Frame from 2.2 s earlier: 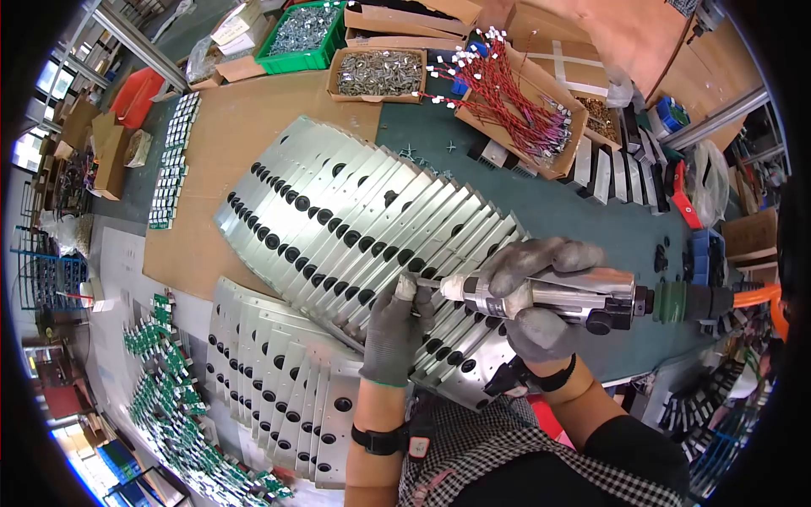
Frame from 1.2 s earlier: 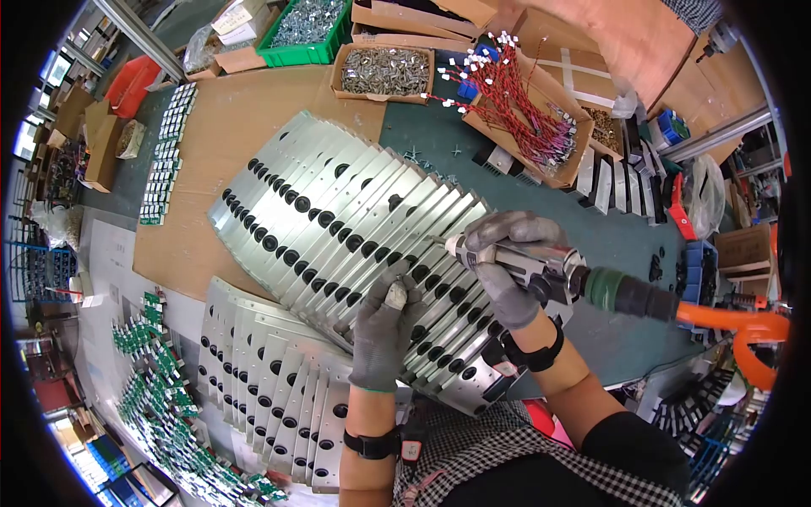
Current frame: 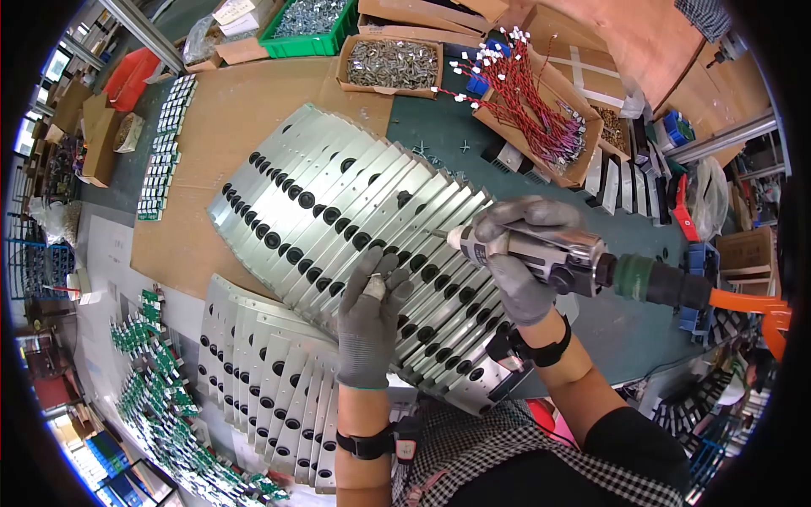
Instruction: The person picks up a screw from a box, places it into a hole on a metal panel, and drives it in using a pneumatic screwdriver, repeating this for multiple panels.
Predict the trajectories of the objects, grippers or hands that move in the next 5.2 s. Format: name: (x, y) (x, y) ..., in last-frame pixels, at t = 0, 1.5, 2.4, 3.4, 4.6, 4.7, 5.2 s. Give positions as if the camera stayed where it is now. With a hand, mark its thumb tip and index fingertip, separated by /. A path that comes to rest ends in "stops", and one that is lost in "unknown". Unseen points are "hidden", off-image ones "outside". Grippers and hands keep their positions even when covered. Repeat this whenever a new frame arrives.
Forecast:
silver pneumatic screwdriver with orange hose: (558, 259) (550, 264) (522, 252) (516, 226) (547, 243) (543, 241) (509, 220)
left hand: (375, 274)/(380, 252) (383, 267)/(386, 245) (381, 273)/(383, 255) (367, 265)/(360, 238) (366, 258)/(380, 255) (369, 256)/(382, 255) (339, 250)/(347, 231)
right hand: (493, 244)/(537, 215) (491, 268)/(554, 218) (455, 246)/(490, 210) (455, 232)/(500, 177) (511, 288)/(552, 192) (513, 286)/(550, 183) (446, 231)/(492, 172)

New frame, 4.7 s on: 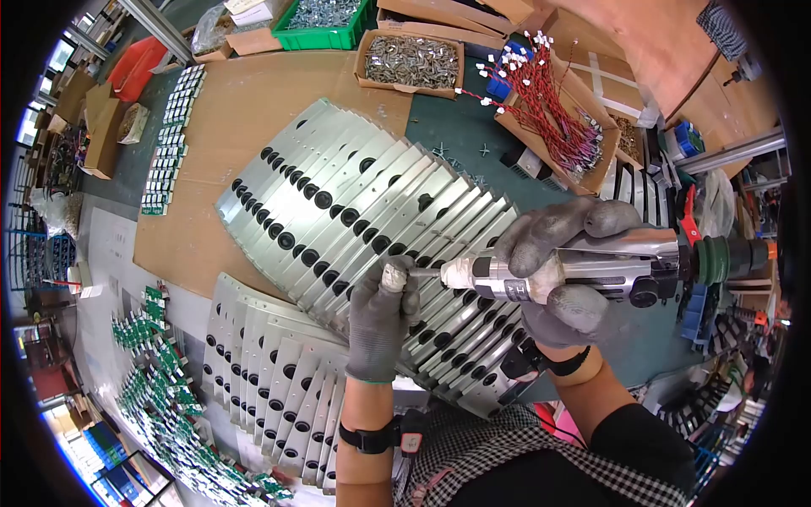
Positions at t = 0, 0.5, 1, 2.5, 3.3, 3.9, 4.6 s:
silver pneumatic screwdriver with orange hose: (593, 269) (556, 243) (508, 234) (522, 228) (480, 204) (548, 233) (471, 176)
left hand: (394, 263)/(406, 262) (361, 256)/(368, 236) (349, 259)/(353, 241) (364, 242)/(384, 241) (344, 244)/(349, 230) (365, 240)/(383, 236) (335, 222)/(341, 210)
right hand: (561, 311)/(603, 212) (490, 249)/(543, 193) (440, 239)/(473, 194) (496, 259)/(536, 156) (408, 209)/(436, 170) (475, 257)/(541, 174) (409, 187)/(453, 129)

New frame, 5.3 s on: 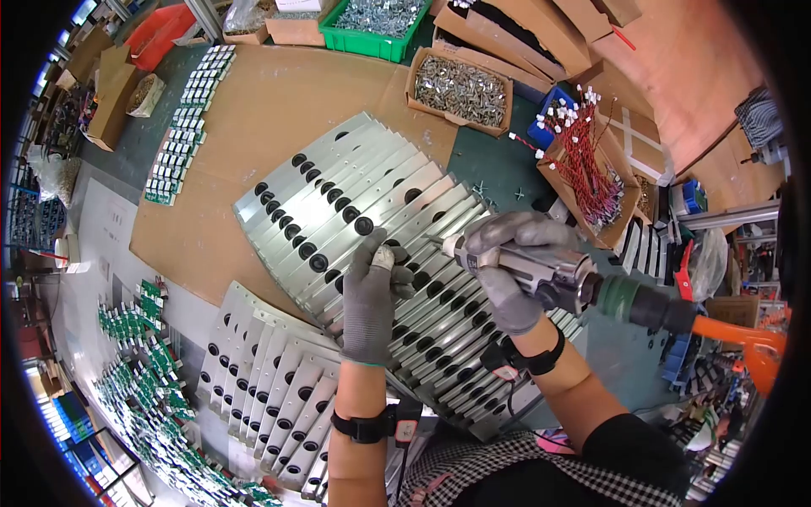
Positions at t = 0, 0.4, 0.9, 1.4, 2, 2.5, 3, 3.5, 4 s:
silver pneumatic screwdriver with orange hose: (547, 274) (562, 280) (661, 262) (678, 247) (701, 219) (670, 296) (632, 261) (534, 235) (527, 233)
left hand: (385, 250)/(384, 235) (402, 198)/(396, 186) (450, 90)/(456, 86) (427, 54)/(435, 46) (454, 136)/(461, 135) (433, 284)/(438, 268) (421, 285)/(429, 274) (365, 259)/(376, 244) (376, 255)/(386, 250)
right hand: (478, 261)/(528, 234) (495, 277)/(540, 246) (630, 272)/(655, 244) (654, 259)/(679, 225) (688, 231)/(711, 200) (622, 329)/(670, 248) (589, 295)/(625, 206) (469, 234)/(506, 198) (464, 225)/(499, 195)

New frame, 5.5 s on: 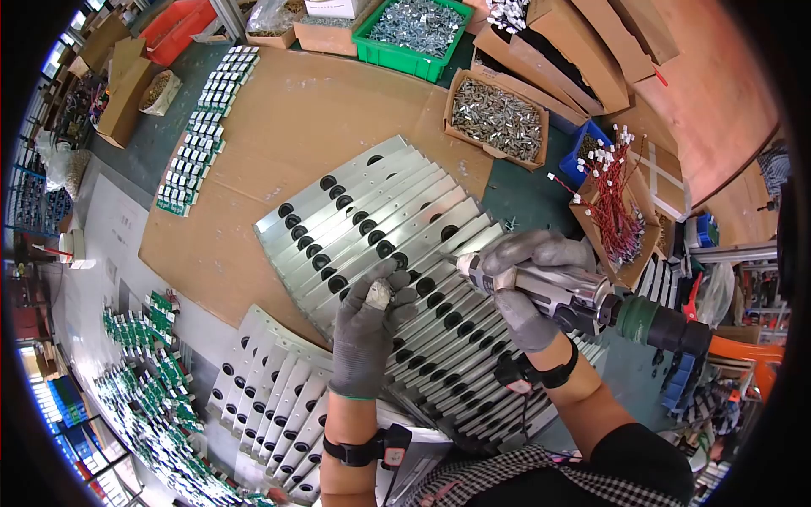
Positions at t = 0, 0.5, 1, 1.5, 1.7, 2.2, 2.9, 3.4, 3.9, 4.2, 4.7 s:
silver pneumatic screwdriver with orange hose: (558, 292) (580, 299) (606, 292) (554, 258) (546, 259) (538, 263) (576, 277) (523, 244) (528, 232) (566, 256) (501, 212)
left hand: (382, 283)/(392, 267) (399, 286)/(406, 271) (407, 287)/(413, 285) (366, 268)/(377, 248) (371, 272)/(378, 255) (380, 275)/(383, 263) (382, 263)/(395, 250) (355, 263)/(363, 248) (368, 255)/(380, 249) (378, 251)/(393, 250) (343, 253)/(357, 238)
right hand: (495, 289)/(541, 254) (509, 296)/(563, 260) (569, 327)/(610, 237) (485, 251)/(532, 210) (476, 258)/(523, 212) (470, 253)/(509, 220) (504, 281)/(567, 217) (454, 232)/(493, 198) (460, 237)/(502, 183) (499, 281)/(554, 195) (436, 219)/(475, 168)

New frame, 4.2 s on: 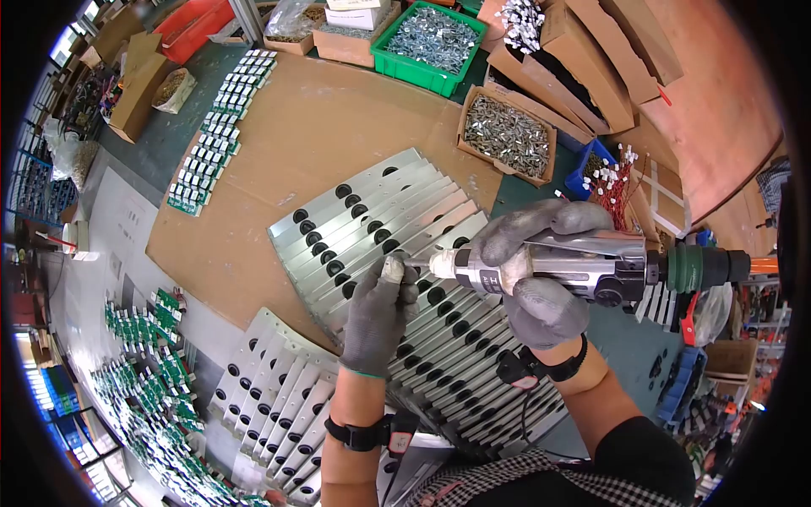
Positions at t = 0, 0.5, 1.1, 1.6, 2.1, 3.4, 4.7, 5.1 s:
silver pneumatic screwdriver with orange hose: (577, 267) (516, 227) (509, 227) (568, 253) (516, 210) (560, 237) (478, 188) (475, 189)
left hand: (395, 260)/(408, 259) (361, 261)/(374, 246) (367, 261)/(374, 251) (384, 257)/(396, 254) (362, 244)/(372, 228) (387, 246)/(401, 240) (357, 246)/(363, 232) (359, 245)/(373, 237)
right hand: (518, 289)/(567, 214) (456, 232)/(495, 186) (450, 229)/(482, 188) (520, 279)/(557, 188) (446, 213)/(486, 159) (515, 264)/(552, 176) (417, 200)/(441, 154) (419, 199)/(441, 151)

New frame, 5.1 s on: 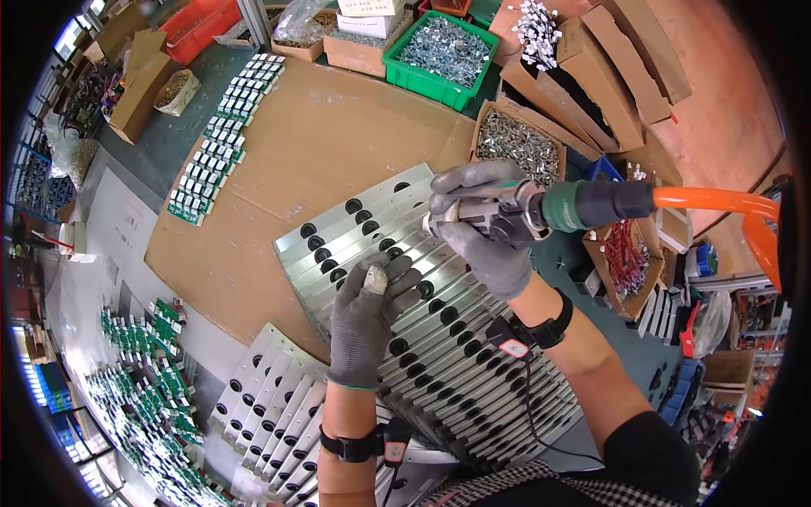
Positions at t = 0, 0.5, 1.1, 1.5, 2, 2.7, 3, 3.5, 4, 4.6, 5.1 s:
silver pneumatic screwdriver with orange hose: (502, 215) (581, 269) (488, 198) (474, 195) (476, 184) (485, 202) (551, 238) (558, 251) (520, 194) (452, 166) (686, 224)
left hand: (376, 267)/(389, 257) (374, 258)/(397, 255) (354, 262)/(365, 244) (347, 255)/(356, 241) (354, 266)/(361, 251) (362, 254)/(377, 253) (374, 250)/(389, 251) (376, 249)/(391, 254) (363, 232)/(371, 227) (344, 234)/(336, 225) (454, 185)/(456, 170)
right hand: (443, 223)/(470, 175) (530, 299)/(569, 193) (435, 210)/(460, 160) (416, 213)/(439, 165) (422, 204)/(443, 159) (431, 215)/(449, 166) (508, 272)/(540, 161) (511, 284)/(541, 174) (459, 207)/(487, 128) (401, 187)/(418, 142) (658, 243)/(700, 168)

